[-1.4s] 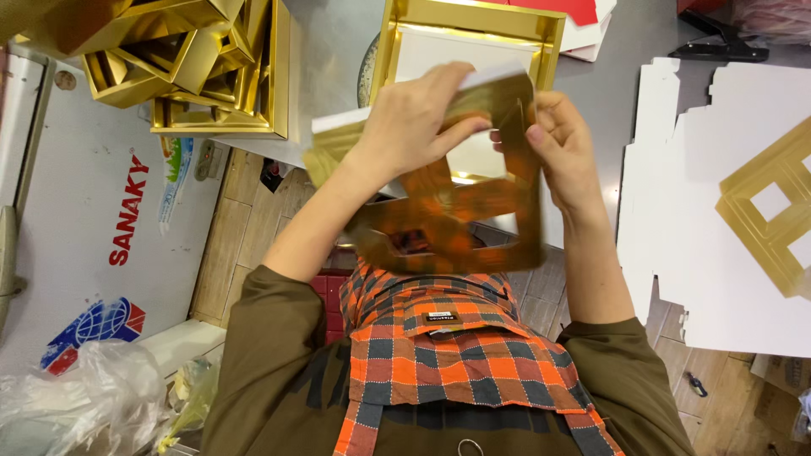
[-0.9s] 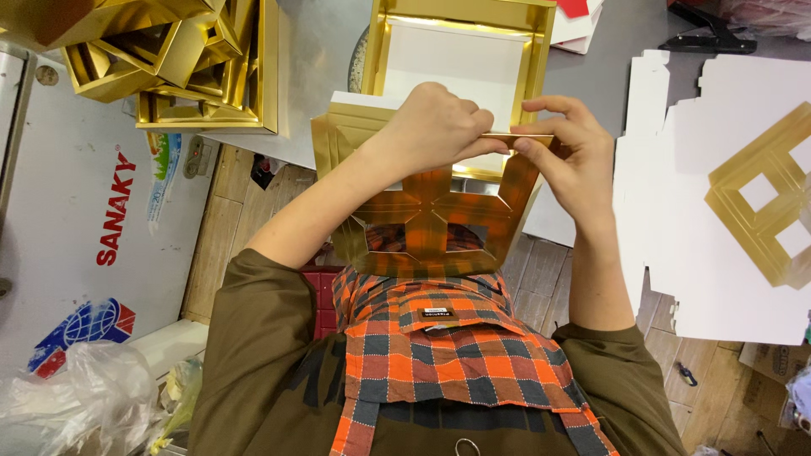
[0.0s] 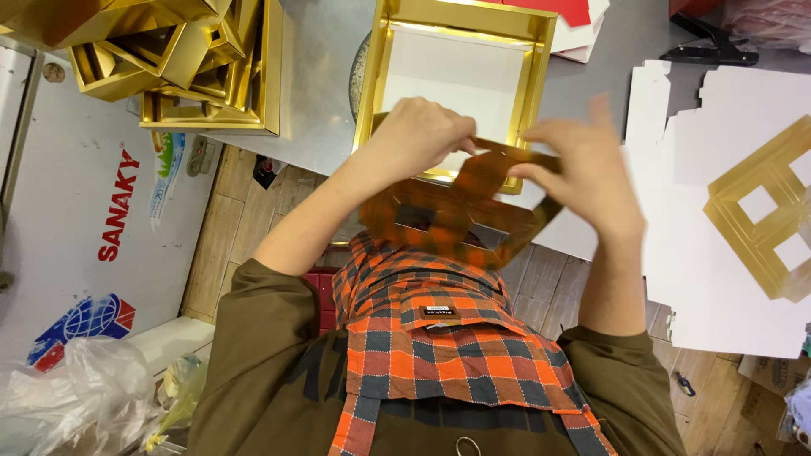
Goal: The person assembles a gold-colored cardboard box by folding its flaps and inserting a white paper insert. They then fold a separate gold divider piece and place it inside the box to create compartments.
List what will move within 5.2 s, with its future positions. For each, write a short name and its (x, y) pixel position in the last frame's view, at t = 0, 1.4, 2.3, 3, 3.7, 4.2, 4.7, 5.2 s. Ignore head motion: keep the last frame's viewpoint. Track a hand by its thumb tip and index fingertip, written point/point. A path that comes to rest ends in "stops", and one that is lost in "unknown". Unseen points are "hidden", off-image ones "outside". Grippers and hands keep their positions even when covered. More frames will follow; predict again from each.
gold four-window divider insert: (459, 196) (443, 190) (447, 195) (408, 207) (431, 222) (429, 213) (436, 211) (444, 216)
left hand: (469, 146)/(461, 139) (482, 128)/(475, 117) (443, 110)/(424, 97) (465, 141)/(430, 102) (448, 144)/(447, 126) (419, 142)/(396, 137) (403, 135)/(390, 116) (404, 148)/(408, 124)
right hand: (520, 171)/(537, 145) (543, 122)/(545, 127) (532, 142)/(537, 140) (507, 147)/(513, 99) (525, 144)/(525, 147) (529, 140)/(527, 149) (538, 136)/(537, 148) (485, 156)/(499, 118)

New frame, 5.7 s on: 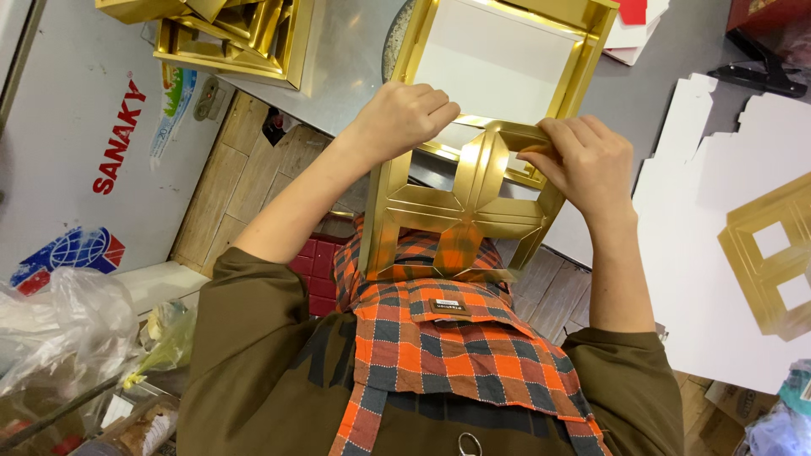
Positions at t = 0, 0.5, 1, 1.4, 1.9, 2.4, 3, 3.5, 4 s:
gold four-window divider insert: (466, 215) (469, 217) (453, 164) (414, 197) (427, 109) (404, 104) (441, 110) (438, 147) (426, 190)
left hand: (436, 113)/(439, 113) (460, 122)/(453, 117) (450, 42)/(431, 28) (482, 121)/(478, 96) (475, 96)/(439, 42) (444, 74)/(447, 82) (499, 129)/(493, 113) (483, 161)/(485, 154) (472, 111)/(474, 68)
right hand: (522, 153)/(546, 128) (536, 138)/(546, 134) (551, 127)/(556, 106) (499, 144)/(526, 94) (536, 118)/(547, 115) (506, 145)/(525, 130) (514, 129)/(523, 118) (519, 102)/(541, 81) (507, 114)/(512, 96)

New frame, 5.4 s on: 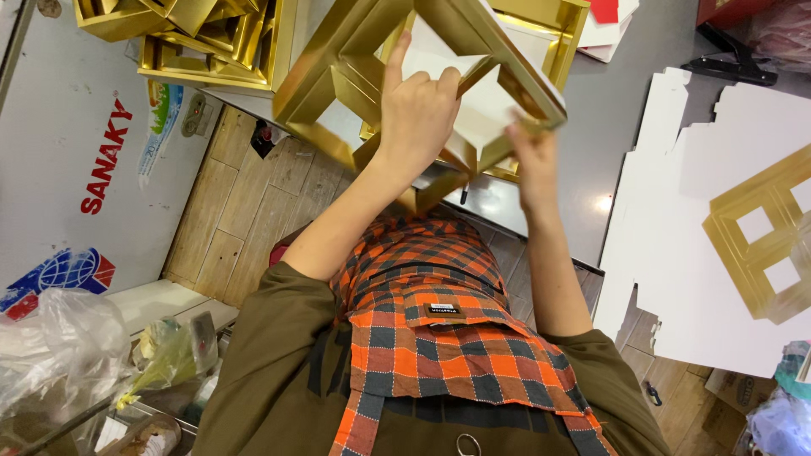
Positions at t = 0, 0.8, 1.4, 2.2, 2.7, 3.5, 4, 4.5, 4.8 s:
gold four-window divider insert: (412, 101) (432, 160) (418, 180) (400, 105) (425, 143) (442, 117) (433, 122) (423, 121) (415, 136)
left hand: (449, 84)/(445, 90) (505, 175)/(493, 134) (447, 99)/(450, 93) (461, 89)/(446, 64) (471, 140)/(467, 150) (476, 94)/(423, 55) (448, 87)/(436, 83) (449, 79)/(433, 84) (459, 105)/(446, 107)
right hand: (518, 123)/(547, 89) (511, 106)/(520, 115) (499, 128)/(531, 85) (508, 110)/(503, 104) (488, 108)/(527, 67) (535, 104)/(536, 85) (520, 117)/(530, 89) (497, 109)/(520, 85) (483, 96)/(501, 68)

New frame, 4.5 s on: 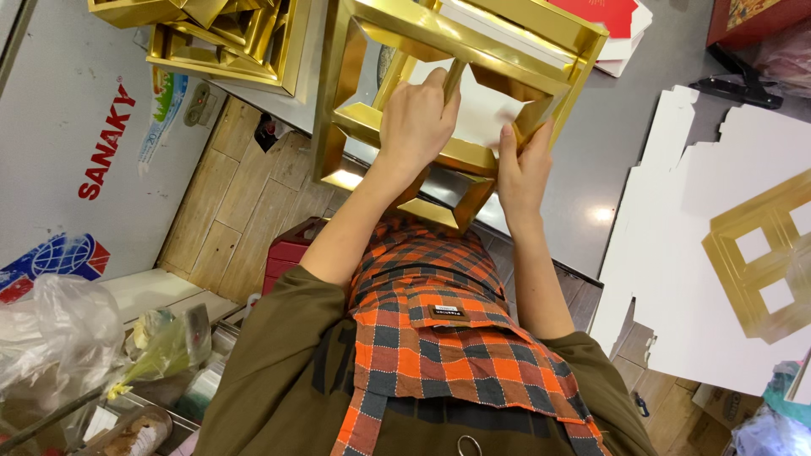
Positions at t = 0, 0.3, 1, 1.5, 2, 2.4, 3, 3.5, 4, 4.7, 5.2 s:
gold four-window divider insert: (431, 127) (421, 141) (436, 176) (448, 116) (480, 88) (478, 85) (486, 73) (488, 81) (484, 81) (450, 104) (474, 124)
gold box tray with white bottom: (492, 95) (492, 95) (492, 95) (492, 95) (492, 95) (492, 95) (489, 64) (496, 74) (501, 83) (464, 88) (550, 116)
left hand: (460, 86)/(443, 89) (467, 113)/(455, 113) (450, 81)/(464, 73) (403, 25)/outside (398, 111)/(400, 34) (417, 168)/(421, 69) (417, 142)/(409, 85) (431, 139)/(408, 117) (491, 162)/(502, 96) (381, 137)/(367, 121) (405, 171)/(375, 114)
right hand: (506, 119)/(530, 96) (492, 105)/(512, 78) (502, 129)/(519, 125) (501, 249)/(540, 163) (507, 186)/(548, 147) (502, 185)/(548, 144) (504, 175)/(549, 126) (499, 170)/(524, 144) (510, 161)/(545, 122) (527, 158)/(552, 125) (543, 197)/(564, 169)

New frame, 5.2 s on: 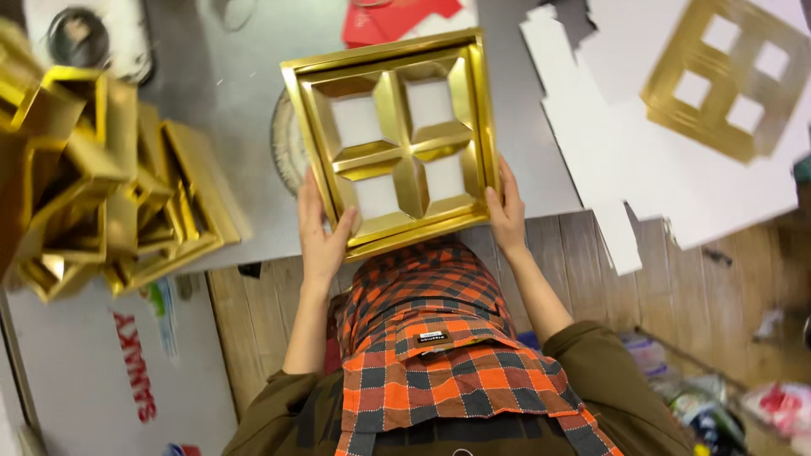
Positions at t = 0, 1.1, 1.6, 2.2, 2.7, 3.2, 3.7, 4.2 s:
large white and gold box blank: hidden hidden hidden hidden hidden hidden (538, 211) (525, 242)
flat gold four-window divider blank: (727, 79) (727, 79) (727, 79) (727, 79) (751, 108) (699, 140) (738, 129) (676, 155)
large white die-cut cardboard sheet: (672, 120) (672, 120) (672, 120) (672, 120) (672, 120) (670, 171) (695, 180) (660, 185)
left hand: (353, 208)/(310, 167) (465, 186)/(461, 168) (525, 191)/(531, 159) (512, 207)/(538, 166) (523, 191)/(551, 180) (532, 202)/(531, 197) (598, 180)/(602, 180) (469, 223)/(463, 227)

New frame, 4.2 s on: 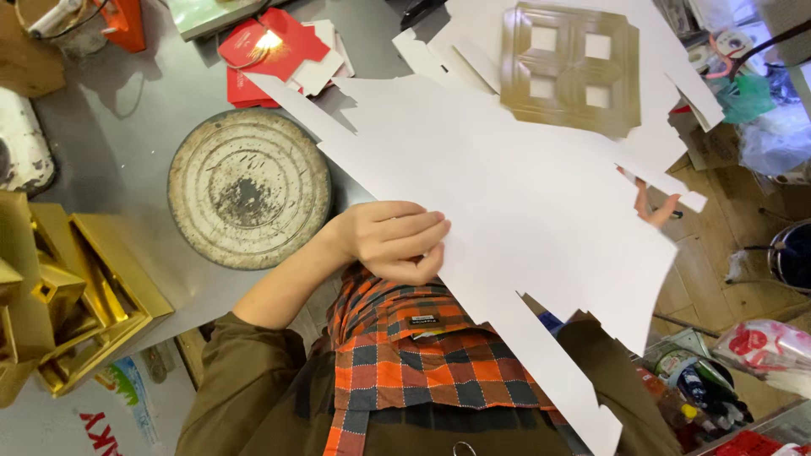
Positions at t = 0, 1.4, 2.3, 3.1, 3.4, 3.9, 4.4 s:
large white and gold box blank: (507, 215) (333, 161) (335, 132) (358, 119) (354, 114) (361, 113) (360, 119)
left hand: (437, 233)/(432, 240) (438, 200)/(430, 199) (365, 131)/(363, 140) (393, 192)/(367, 155) (393, 187)/(369, 141) (391, 195)/(363, 132) (395, 200)/(371, 153)
right hand: (529, 196)/(532, 180) (476, 206)/(476, 197) (388, 186)/(355, 178) (395, 214)/(376, 151) (398, 194)/(375, 140) (393, 186)/(381, 131) (409, 191)/(393, 140)

